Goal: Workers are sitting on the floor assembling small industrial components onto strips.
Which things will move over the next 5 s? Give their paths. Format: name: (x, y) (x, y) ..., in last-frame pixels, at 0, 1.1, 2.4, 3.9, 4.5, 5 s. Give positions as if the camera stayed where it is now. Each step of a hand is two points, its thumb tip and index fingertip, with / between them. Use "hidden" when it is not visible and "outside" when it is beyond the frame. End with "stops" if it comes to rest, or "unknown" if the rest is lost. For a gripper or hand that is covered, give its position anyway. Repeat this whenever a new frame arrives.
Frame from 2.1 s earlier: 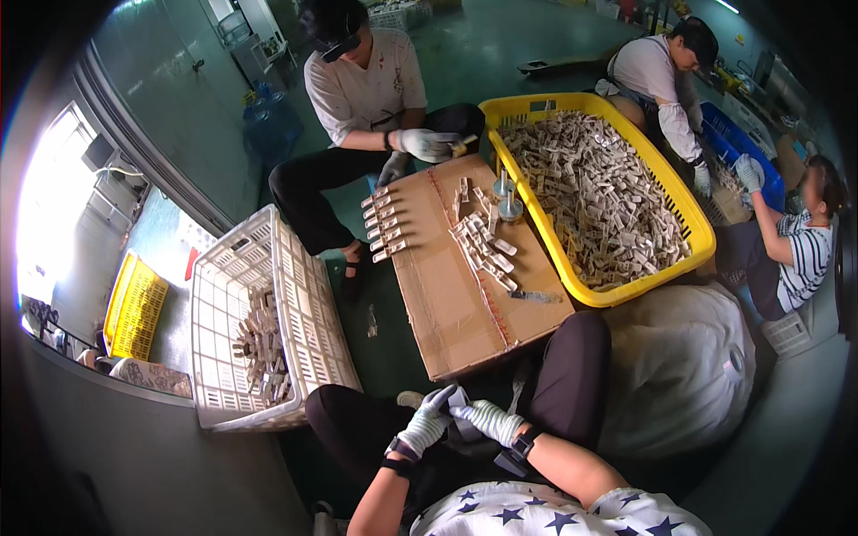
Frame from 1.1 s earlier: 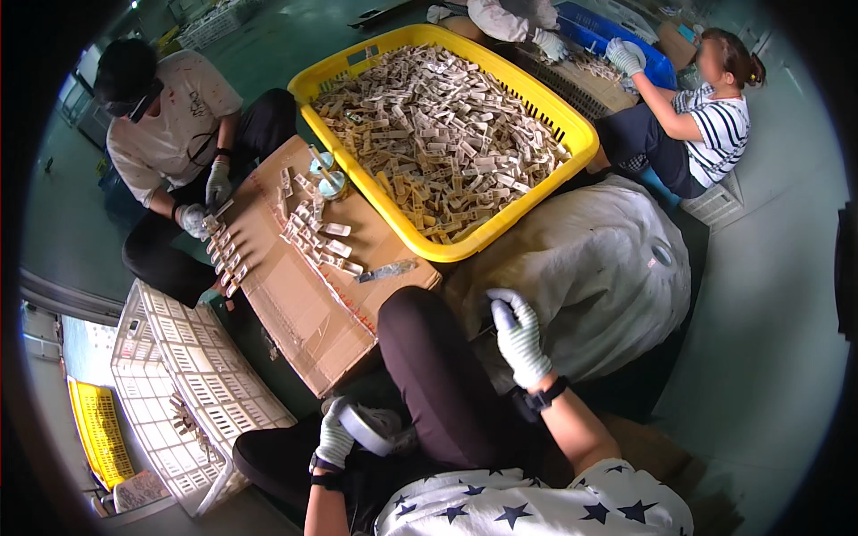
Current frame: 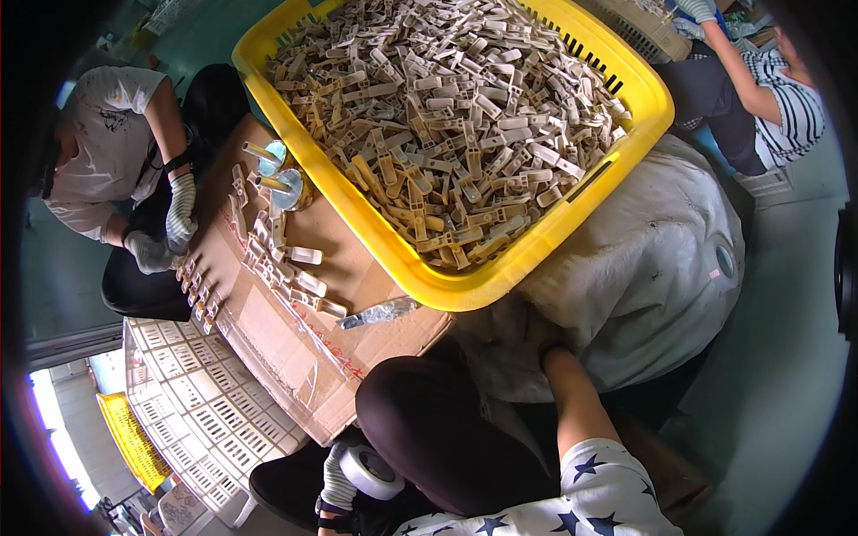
white tape roll: (371, 472) (374, 472) (383, 470) (396, 456) (389, 446) (394, 448)
flat metal blade knife: (378, 314) (378, 314) (378, 314) (381, 305) (399, 334) (356, 415)
small glue bottle with nozzle: hidden hidden (240, 116) (243, 155) stops
left hand: (345, 452)/(350, 442) (342, 447)/(355, 442) (378, 458)/(375, 447) (387, 451)/(370, 429) (377, 433)/(363, 421) (386, 436)/(372, 420)
right hand: (524, 318)/(528, 313) (509, 342)/(510, 332) (249, 97)/(251, 82) (406, 307)/(398, 286) (416, 334)/(409, 324) (367, 417)/(365, 402)

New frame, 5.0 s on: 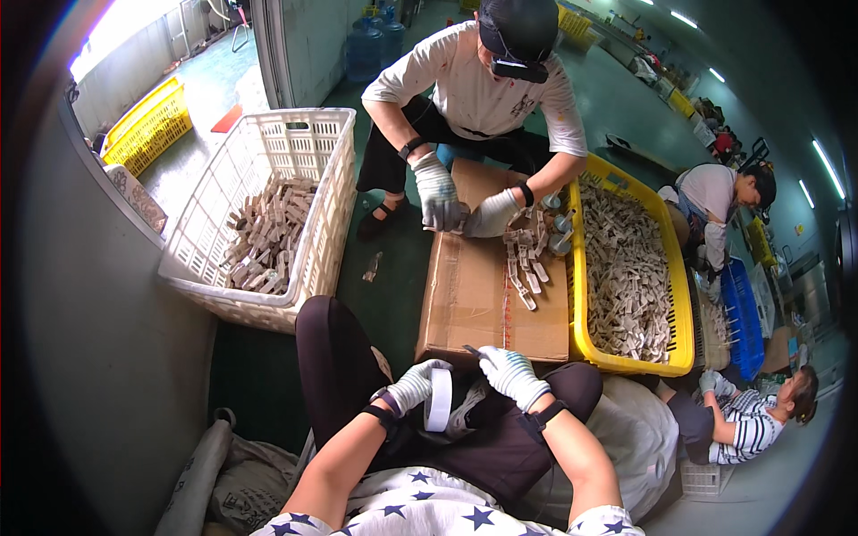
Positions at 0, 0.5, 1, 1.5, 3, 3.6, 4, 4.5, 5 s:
white tape roll: (437, 399) (439, 402) (439, 402) (438, 413) (476, 300) (484, 310) (472, 307) (466, 288) (432, 379)
flat metal blade knife: (476, 352) hidden hidden hidden (524, 321) stops
left hand: (448, 386)/(451, 370) (449, 386)/(450, 371) (448, 386)/(450, 371) (448, 398)/(450, 382) (474, 255)/(466, 224) (447, 189)/(421, 167) (454, 185)/(418, 164) (441, 194)/(415, 181) (419, 341)/(413, 334)
right hand: (484, 359)/(483, 353) (461, 353)/(459, 349) (456, 352)/(456, 350) (454, 353)/(453, 351) (477, 303)/(463, 297) (491, 332)/(455, 323) (477, 320)/(446, 313) (464, 311)/(443, 301) (422, 378)/(412, 379)

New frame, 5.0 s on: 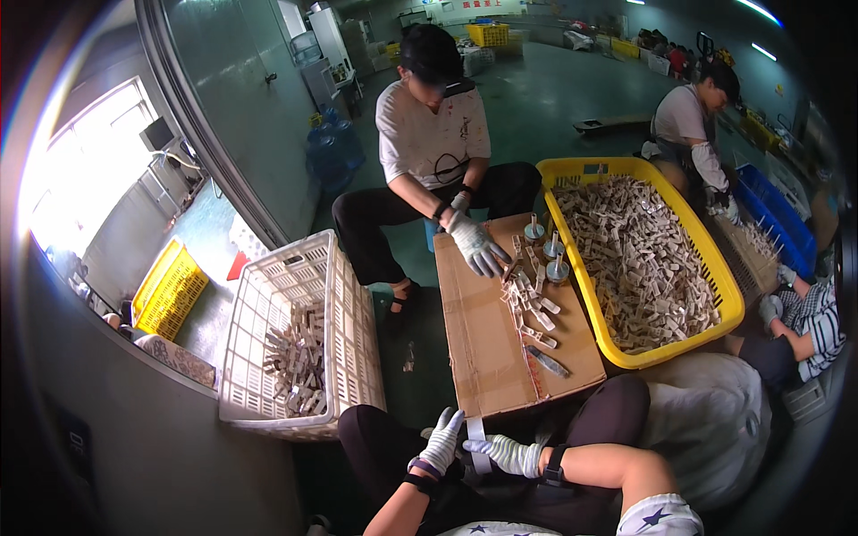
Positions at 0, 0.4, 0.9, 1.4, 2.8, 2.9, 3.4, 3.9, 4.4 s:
left hand: (459, 414)/(454, 408) (458, 416)/(457, 409) (459, 415)/(465, 415) (459, 415)/(466, 416) stops

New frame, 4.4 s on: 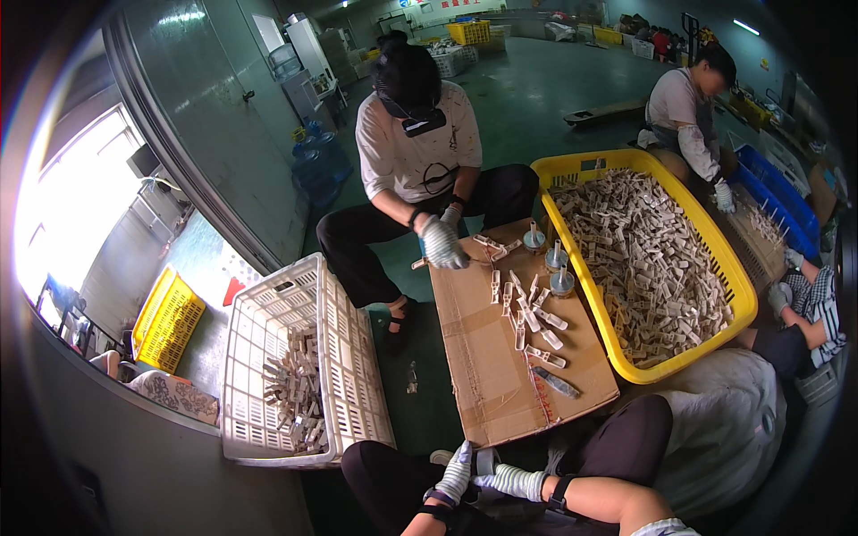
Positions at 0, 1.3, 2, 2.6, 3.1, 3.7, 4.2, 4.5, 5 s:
right hand: (474, 481)/(467, 472) (477, 481)/(471, 473) (475, 480)/(467, 474) (477, 480)/(468, 471) (477, 480)/(467, 472) (477, 475)/(464, 471) (477, 479)/(466, 474) (476, 482)/(467, 472) (491, 448)/(483, 442)

